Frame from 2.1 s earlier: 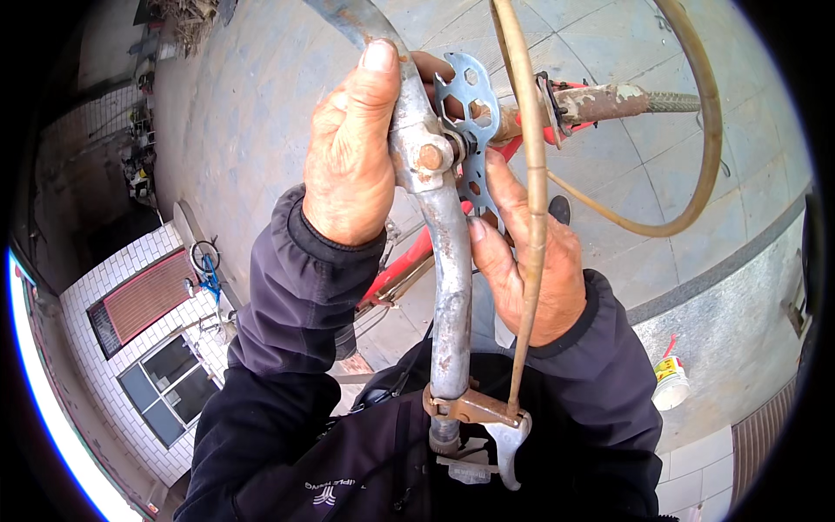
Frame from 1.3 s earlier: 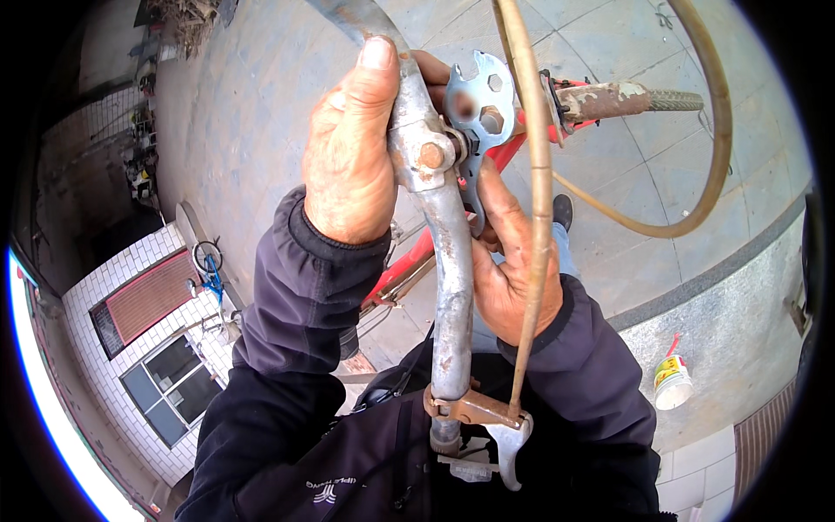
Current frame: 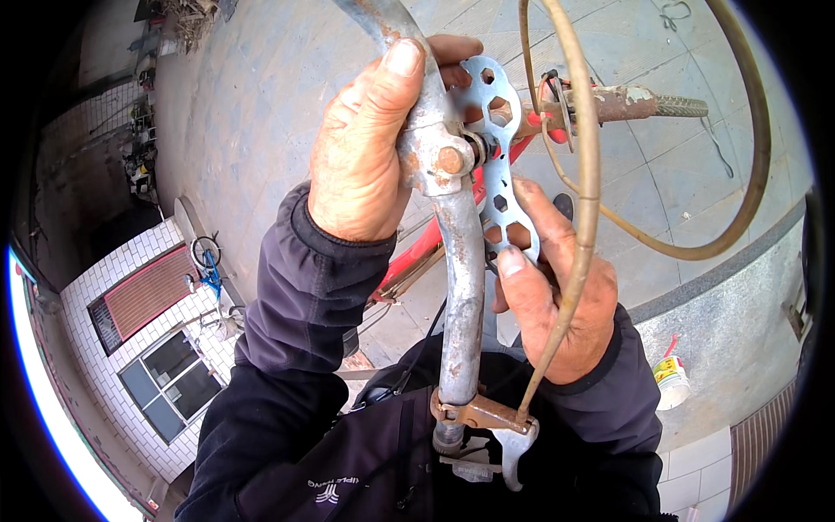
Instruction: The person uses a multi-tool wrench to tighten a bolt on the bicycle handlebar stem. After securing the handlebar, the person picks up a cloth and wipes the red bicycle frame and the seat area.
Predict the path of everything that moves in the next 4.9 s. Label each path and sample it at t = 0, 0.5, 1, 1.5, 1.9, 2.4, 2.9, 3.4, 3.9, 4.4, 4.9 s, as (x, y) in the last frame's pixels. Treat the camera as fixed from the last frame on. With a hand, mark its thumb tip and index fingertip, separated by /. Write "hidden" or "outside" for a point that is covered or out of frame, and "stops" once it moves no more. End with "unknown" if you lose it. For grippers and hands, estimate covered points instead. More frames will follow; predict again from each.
left hand: (388, 46)/(459, 57) (402, 51)/(453, 68) (397, 56)/(448, 63) (397, 57)/(449, 63) (400, 62)/(451, 68) (389, 55)/(441, 56) (387, 56)/(444, 59) (385, 59)/(443, 61) (379, 58)/(442, 67) (386, 59)/(453, 71) (388, 49)/(473, 86)
right hand: (514, 262)/(515, 182) (544, 235)/(539, 167) (520, 250)/(520, 187) (543, 227)/(506, 176) (559, 229)/(525, 169) (513, 238)/(509, 168) (490, 239)/(497, 165) (466, 232)/(481, 160) (459, 244)/(475, 169) (485, 241)/(495, 173) (474, 240)/(487, 174)

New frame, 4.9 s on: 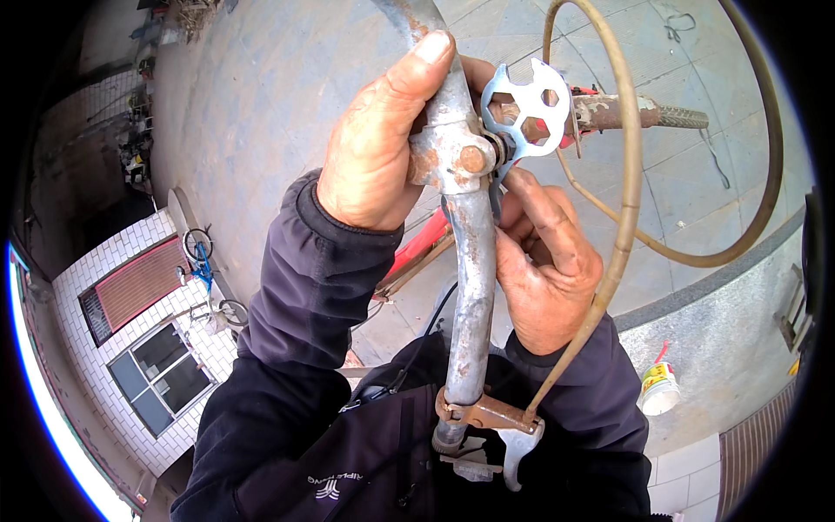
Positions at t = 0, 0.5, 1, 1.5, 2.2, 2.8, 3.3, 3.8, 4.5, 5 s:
flat silver multi-hole wrench: (511, 146) (517, 145) (515, 147) (506, 149) (518, 156) (538, 171) (545, 166) (536, 163) (505, 165) (512, 164)
left hand: (420, 40)/(495, 85) (504, 74)/(521, 101) (486, 70)/(518, 78) (452, 58)/(500, 80) (504, 72)/(523, 84) (537, 98)/(546, 105) (542, 92)/(546, 108) (520, 70)/(528, 93) (468, 17)/(502, 72) (492, 29)/(515, 81)
right hand: (485, 237)/(503, 172) (498, 239)/(507, 177) (496, 244)/(503, 183) (477, 234)/(493, 178) (493, 231)/(490, 195) (485, 243)/(494, 227) (521, 226)/(508, 191) (510, 193)/(500, 145) (498, 183)/(479, 162) (514, 193)/(487, 163)

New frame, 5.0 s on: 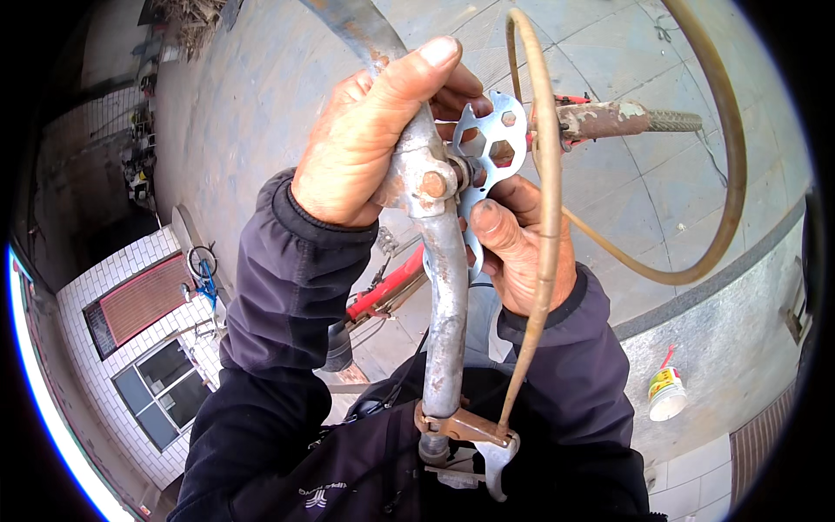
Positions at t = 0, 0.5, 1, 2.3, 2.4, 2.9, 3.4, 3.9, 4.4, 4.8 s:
flat silver multi-hole wrench: (480, 180) (480, 180) (487, 182) (492, 202) (500, 198) (515, 198) (516, 198) (503, 195) stops
left hand: (437, 47)/(476, 96) (440, 54)/(474, 98) (441, 58)/(478, 102) (444, 62)/(486, 108) (452, 65)/(488, 111) (462, 60)/(491, 107) (477, 72)/(496, 114) (475, 79)/(490, 125) (460, 76)/(476, 121) (465, 81)/(484, 112)
right hand: (480, 209)/(457, 180) (489, 198)/(472, 129) (504, 209)/(461, 144) (518, 165)/(476, 186) (524, 163)/(483, 167) (539, 154)/(491, 181) (540, 152)/(494, 181) (525, 249)/(522, 219) (512, 253)/(511, 226) (504, 262)/(507, 228)

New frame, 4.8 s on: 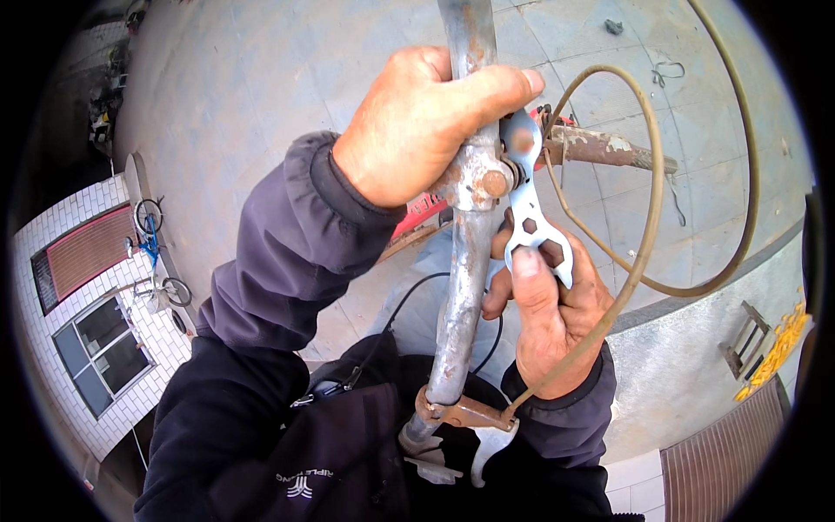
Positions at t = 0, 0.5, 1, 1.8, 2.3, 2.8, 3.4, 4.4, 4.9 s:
flat silver multi-hole wrench: (524, 198) (531, 202) (539, 198) (558, 223) (567, 255) (558, 252) (528, 255) (519, 200) (517, 202)
left hand: (529, 86)/(526, 117) (535, 84)/(520, 118) (520, 83)/(522, 105) (504, 37)/(537, 106) (463, 222)/(472, 221) (476, 208)/(495, 221) (488, 215)/(518, 209) (358, 61)/(405, 63) (406, 47)/(472, 81)
right hand: (518, 261)/(515, 228) (524, 271)/(538, 217) (590, 258)/(543, 228) (607, 269)/(578, 257) (629, 264)/(604, 259) (606, 281)/(589, 260) (565, 329)/(549, 262) (523, 245)/(533, 224) (513, 256)/(533, 221)

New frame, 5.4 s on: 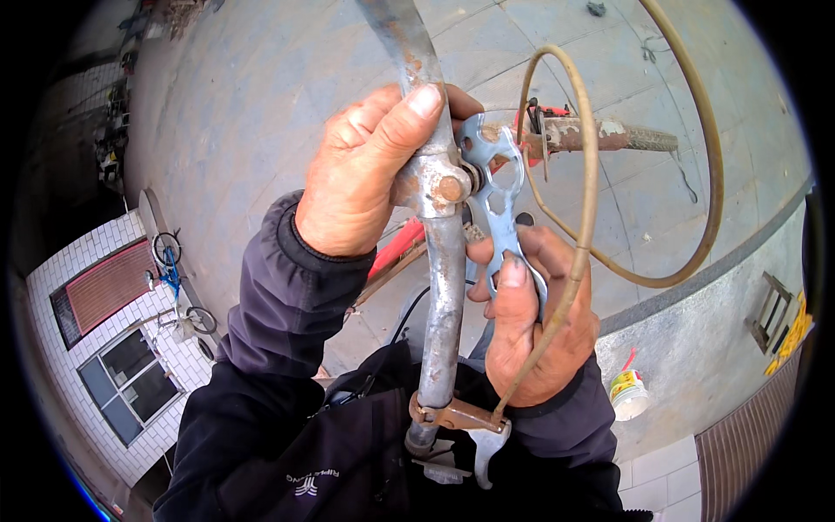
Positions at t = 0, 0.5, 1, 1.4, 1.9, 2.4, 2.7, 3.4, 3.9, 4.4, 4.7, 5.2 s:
flat silver multi-hole wrench: (500, 211) (502, 210) (500, 210) (500, 203) (485, 192) (501, 217) (492, 208) (491, 199) (511, 206) (542, 215) (552, 203) (548, 199)
left hand: (420, 87)/(465, 109) (429, 91)/(468, 118) (441, 77)/(473, 119) (459, 72)/(476, 124) (458, 81)/(470, 145) (444, 66)/(468, 130) (450, 66)/(471, 123) (454, 72)/(448, 126) (458, 71)/(457, 118) (464, 83)/(457, 130) (467, 83)/(465, 128) (465, 79)/(478, 116)
right hand: (497, 272)/(515, 229) (518, 263)/(521, 219) (493, 235)/(479, 240) (488, 222)/(472, 242) (459, 218)/(430, 229) (480, 225)/(471, 230) (476, 225)/(460, 228) (484, 251)/(484, 222) (514, 249)/(513, 215) (553, 240)/(573, 203) (566, 195)/(591, 176) (583, 192)/(590, 186)

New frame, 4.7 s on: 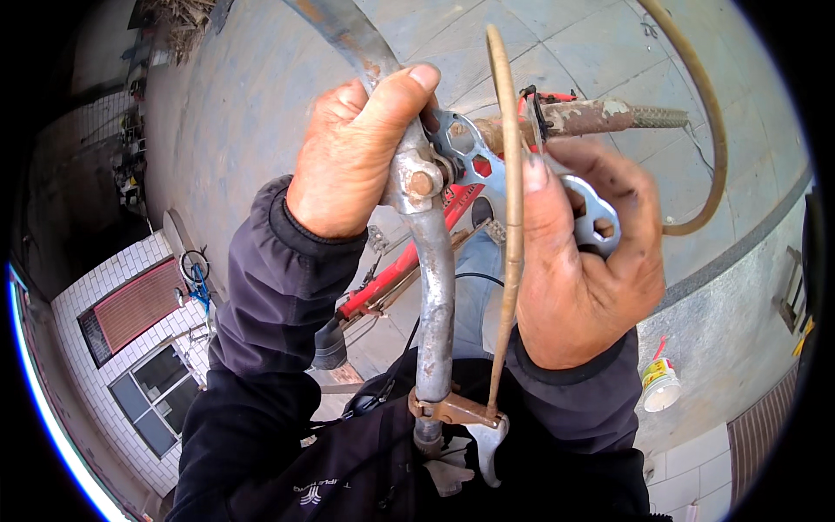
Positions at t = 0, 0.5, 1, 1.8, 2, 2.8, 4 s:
flat silver multi-hole wrench: (517, 180) (517, 178) (489, 212) (459, 195) (462, 195) (450, 196) (474, 200)
left hand: (422, 74)/(433, 119) (417, 70)/(449, 106) (416, 65)/(446, 110) (395, 58)/(441, 107) (399, 61)/(432, 107) (397, 57)/(435, 105) (395, 61)/(428, 107)
right hand: (530, 170)/(558, 146) (552, 165)/(564, 159) (488, 267)/(516, 218) (456, 234)/(464, 202) (457, 236)/(467, 203) (420, 212)/(427, 194) (481, 248)/(477, 244)

